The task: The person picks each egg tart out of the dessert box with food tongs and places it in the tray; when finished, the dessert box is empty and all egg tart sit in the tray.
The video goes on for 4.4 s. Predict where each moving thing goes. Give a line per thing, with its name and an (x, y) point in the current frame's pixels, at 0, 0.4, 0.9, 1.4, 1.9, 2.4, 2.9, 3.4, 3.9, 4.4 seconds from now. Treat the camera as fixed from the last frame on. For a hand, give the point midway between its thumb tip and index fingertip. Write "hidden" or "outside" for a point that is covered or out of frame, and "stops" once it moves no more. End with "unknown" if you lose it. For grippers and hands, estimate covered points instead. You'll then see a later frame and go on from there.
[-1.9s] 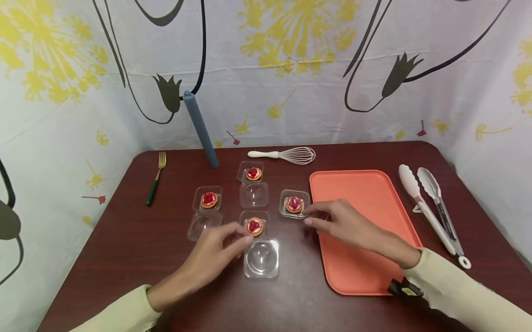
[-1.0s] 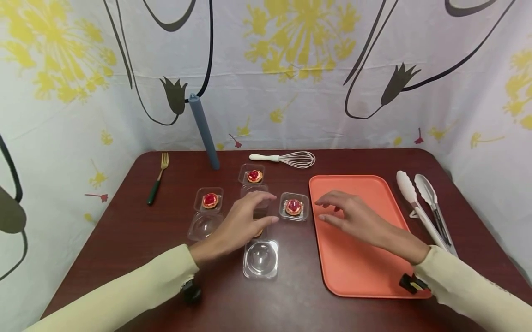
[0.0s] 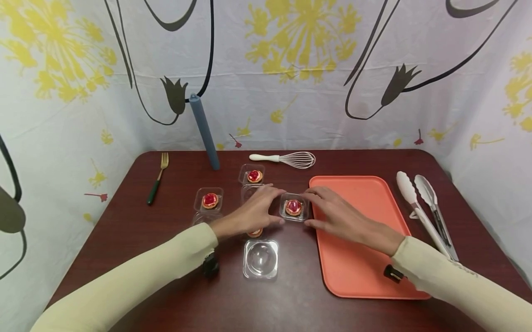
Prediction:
clear plastic domed lid: (293, 207) (293, 206) (293, 205) (293, 205) (293, 204) (292, 204) (293, 203) (292, 196) (293, 191) (297, 198)
left hand: (289, 207) (290, 206) (292, 205) (292, 207) (291, 205) (292, 205) (292, 205) (291, 194) (289, 191) (290, 199)
right hand: (307, 210) (304, 210) (303, 209) (303, 208) (302, 208) (302, 207) (303, 206) (304, 197) (310, 194) (317, 196)

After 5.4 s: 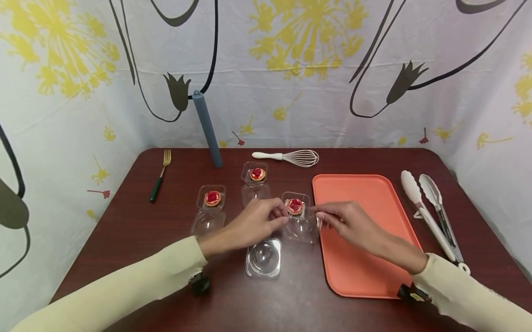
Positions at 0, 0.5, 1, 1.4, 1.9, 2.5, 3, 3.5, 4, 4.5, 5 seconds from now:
left hand: (292, 219) (293, 223) (293, 226) (293, 227) (294, 227) (291, 221) (285, 212) (261, 198) (225, 186) (210, 189) (211, 193)
right hand: (318, 214) (316, 220) (315, 224) (315, 226) (314, 226) (313, 219) (327, 207) (369, 197) (411, 199) (434, 202) (438, 213)

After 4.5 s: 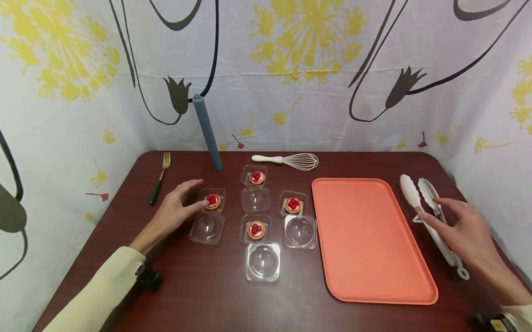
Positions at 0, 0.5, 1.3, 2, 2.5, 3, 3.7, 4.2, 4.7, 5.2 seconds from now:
white-tipped food tongs: (431, 219) (432, 220) (433, 219) (412, 188) (366, 175) (329, 173) (285, 178) (265, 184) (253, 187) (248, 189)
right hand: (433, 206) (436, 217) (443, 223) (419, 194) (379, 182) (342, 179) (294, 183) (273, 187) (263, 192) (262, 196)

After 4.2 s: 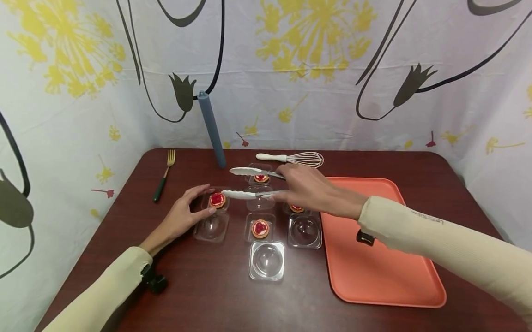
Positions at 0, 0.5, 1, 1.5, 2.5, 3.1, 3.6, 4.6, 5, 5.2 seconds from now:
white-tipped food tongs: (270, 184) (258, 187) (255, 188) (249, 186) (243, 186) (245, 184) (258, 179) (306, 177) (327, 176) (341, 177)
egg tart with red topping: (217, 200) (217, 200) (217, 200) (217, 200) (217, 198) (216, 193) (226, 186) (271, 179) (292, 175) (303, 176)
right hand: (278, 187) (268, 191) (266, 195) (262, 193) (252, 191) (256, 191) (272, 188) (323, 185) (338, 185) (350, 185)

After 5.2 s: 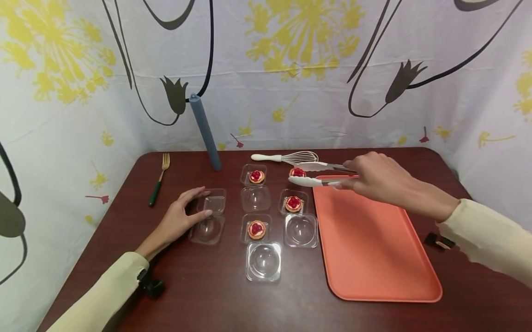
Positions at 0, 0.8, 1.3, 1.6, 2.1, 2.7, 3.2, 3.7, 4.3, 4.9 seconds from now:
white-tipped food tongs: (334, 175) (360, 184) (374, 191) (382, 198) (380, 201) (379, 200) (375, 195) (370, 194) (354, 202) (336, 209)
egg tart with red topping: (297, 175) (322, 181) (335, 188) (343, 193) (343, 197) stops
left hand: (213, 199) (213, 199) (213, 199) (213, 199) (214, 199) (214, 199) (214, 199) (210, 196) (227, 203) (248, 225)
right hand: (344, 183) (369, 189) (386, 196) (395, 202) (396, 205) (395, 204) (390, 198) (386, 200) (367, 208) (350, 216)

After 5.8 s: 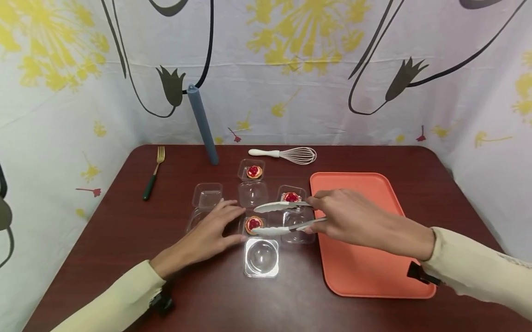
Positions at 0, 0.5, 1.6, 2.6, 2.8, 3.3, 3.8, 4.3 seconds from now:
white-tipped food tongs: (299, 216) (290, 215) (284, 217) (317, 196) (328, 192) (357, 189) (377, 193) (393, 195)
egg tart with red topping: (254, 225) (254, 225) (253, 224) (281, 196) (291, 190) (318, 185) (339, 185) (355, 184)
right hand: (313, 224) (309, 226) (301, 226) (335, 209) (344, 203) (372, 201) (390, 204) (404, 202)

